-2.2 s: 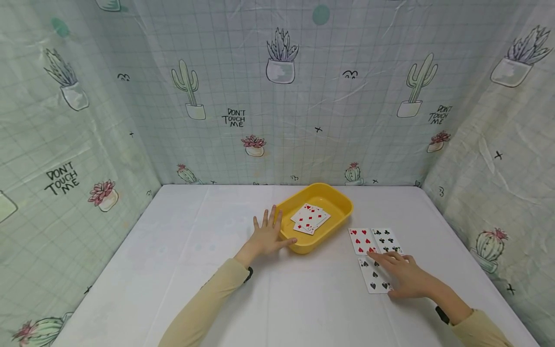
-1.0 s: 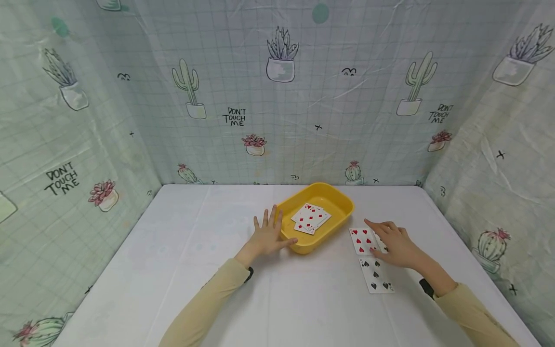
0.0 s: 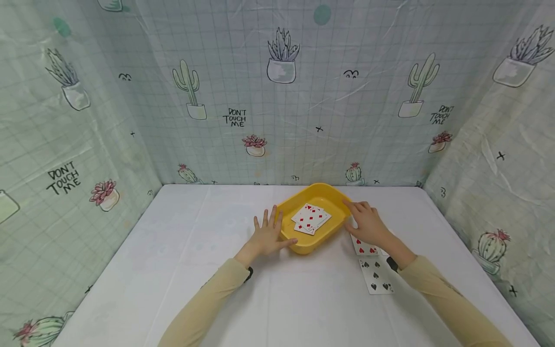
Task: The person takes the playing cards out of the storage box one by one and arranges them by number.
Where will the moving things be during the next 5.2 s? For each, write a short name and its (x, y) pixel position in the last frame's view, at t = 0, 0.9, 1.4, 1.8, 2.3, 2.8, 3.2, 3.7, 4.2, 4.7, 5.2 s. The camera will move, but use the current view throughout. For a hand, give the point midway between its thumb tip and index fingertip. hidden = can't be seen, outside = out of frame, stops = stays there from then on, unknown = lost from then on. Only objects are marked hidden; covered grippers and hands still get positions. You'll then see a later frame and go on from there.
five of diamonds card: (310, 221) (310, 221) (310, 221) (310, 221) (308, 221) (308, 221) (309, 219) (308, 216) (314, 210) (324, 208) (333, 211)
right hand: (342, 213) (321, 209) (312, 214) (308, 218) (308, 218) (308, 218) (309, 217) (308, 216) (314, 211) (324, 209) (335, 211)

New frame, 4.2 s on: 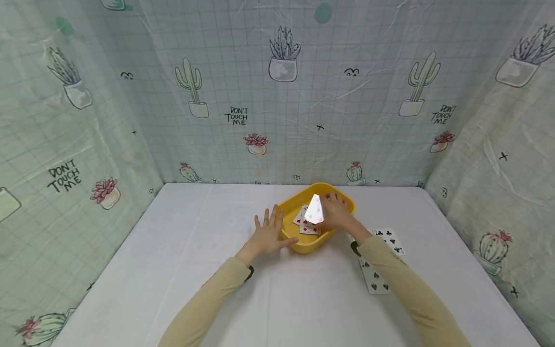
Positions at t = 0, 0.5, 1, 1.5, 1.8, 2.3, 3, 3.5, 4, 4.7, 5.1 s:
five of diamonds card: (315, 209) (325, 207) (334, 210) (347, 220) (356, 226) (370, 238) (391, 250) (403, 262) (403, 270) stops
right hand: (315, 211) (325, 208) (336, 211) (349, 221) (358, 227) (372, 238) (393, 250) (406, 259) (405, 269) stops

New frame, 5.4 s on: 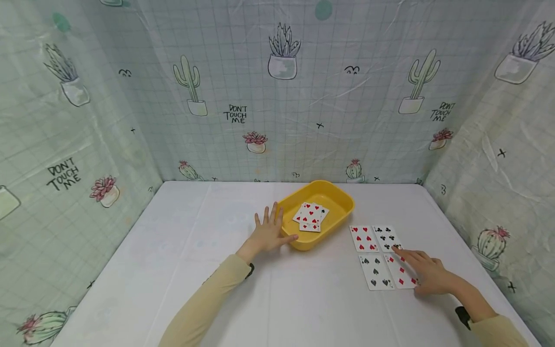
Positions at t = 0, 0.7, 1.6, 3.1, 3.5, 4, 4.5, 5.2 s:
right hand: (403, 269) (399, 267) (369, 222) (321, 208) (314, 213) (308, 215) stops

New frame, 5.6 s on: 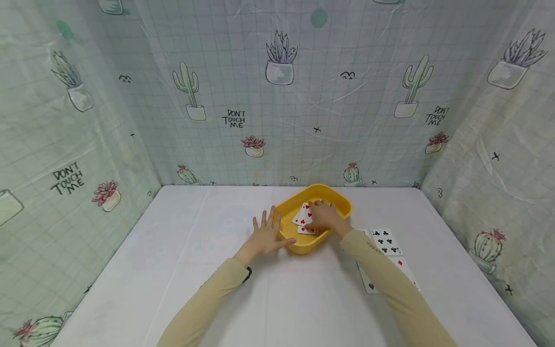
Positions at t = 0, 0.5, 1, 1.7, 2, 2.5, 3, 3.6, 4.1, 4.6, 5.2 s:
five of hearts card: (308, 214) (308, 212) (311, 209) (322, 209) (329, 211) (342, 219) (361, 233) (388, 246) (413, 257) (426, 265) (429, 269)
right hand: (305, 216) (306, 212) (309, 208) (318, 209) (324, 212) (338, 220) (358, 233) (386, 247) (411, 256) (425, 263) (427, 268)

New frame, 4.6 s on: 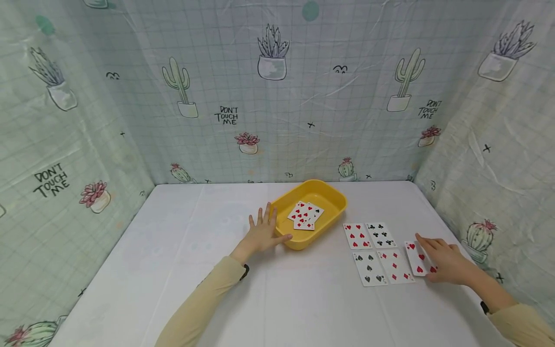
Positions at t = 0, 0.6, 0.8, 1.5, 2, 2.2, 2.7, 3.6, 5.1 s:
right hand: (420, 256) (421, 261) (420, 261) (418, 263) (418, 258) (413, 244) (391, 227) (352, 208) (313, 202)

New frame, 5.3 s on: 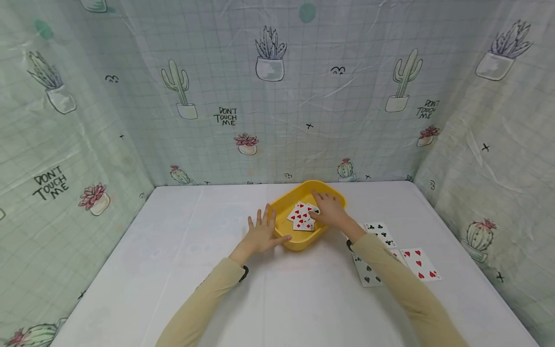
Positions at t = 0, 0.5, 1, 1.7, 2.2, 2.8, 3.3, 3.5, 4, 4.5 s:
eight of hearts card: (300, 213) (300, 213) (300, 213) (300, 212) (302, 211) (312, 207) (324, 212) (330, 217) (349, 236) (364, 267)
right hand: (309, 202) (303, 207) (300, 212) (300, 214) (302, 210) (313, 206) (326, 213) (332, 218) (351, 236) (368, 265)

